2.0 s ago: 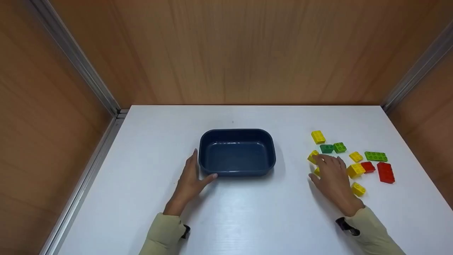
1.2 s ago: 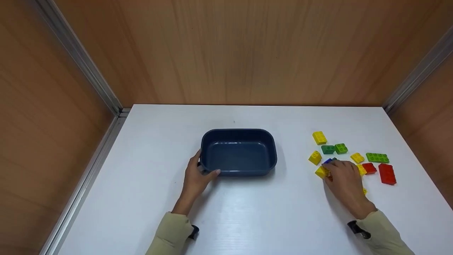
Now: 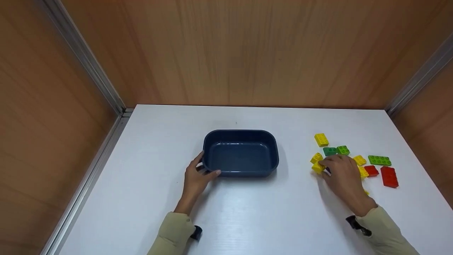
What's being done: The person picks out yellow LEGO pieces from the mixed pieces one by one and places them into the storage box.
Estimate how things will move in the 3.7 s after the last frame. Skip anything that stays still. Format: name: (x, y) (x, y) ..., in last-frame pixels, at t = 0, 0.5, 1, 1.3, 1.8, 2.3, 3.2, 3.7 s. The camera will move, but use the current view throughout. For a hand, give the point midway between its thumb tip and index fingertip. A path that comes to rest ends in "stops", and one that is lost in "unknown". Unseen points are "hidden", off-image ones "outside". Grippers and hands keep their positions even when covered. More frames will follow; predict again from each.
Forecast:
small yellow LEGO brick: (319, 168) (303, 156) (291, 153) (284, 150) (272, 145) (263, 144) (247, 142) (237, 141)
right hand: (317, 169) (302, 159) (290, 154) (281, 151) (269, 146) (261, 146) (244, 144) (234, 141)

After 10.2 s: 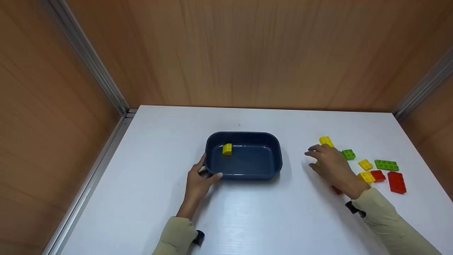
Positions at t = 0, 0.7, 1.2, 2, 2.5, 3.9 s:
small yellow LEGO brick: hidden (321, 163) (321, 163) (319, 161) (314, 154) (279, 143)
right hand: (305, 160) (317, 164) (318, 164) (316, 160) (309, 154) (275, 143)

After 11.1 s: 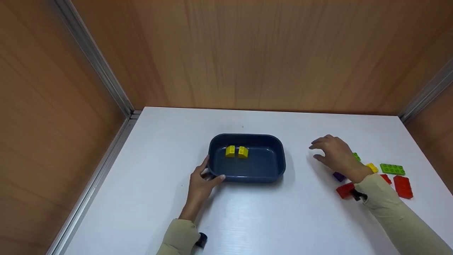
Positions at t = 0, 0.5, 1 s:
right hand: (310, 153) (321, 150) (325, 147)

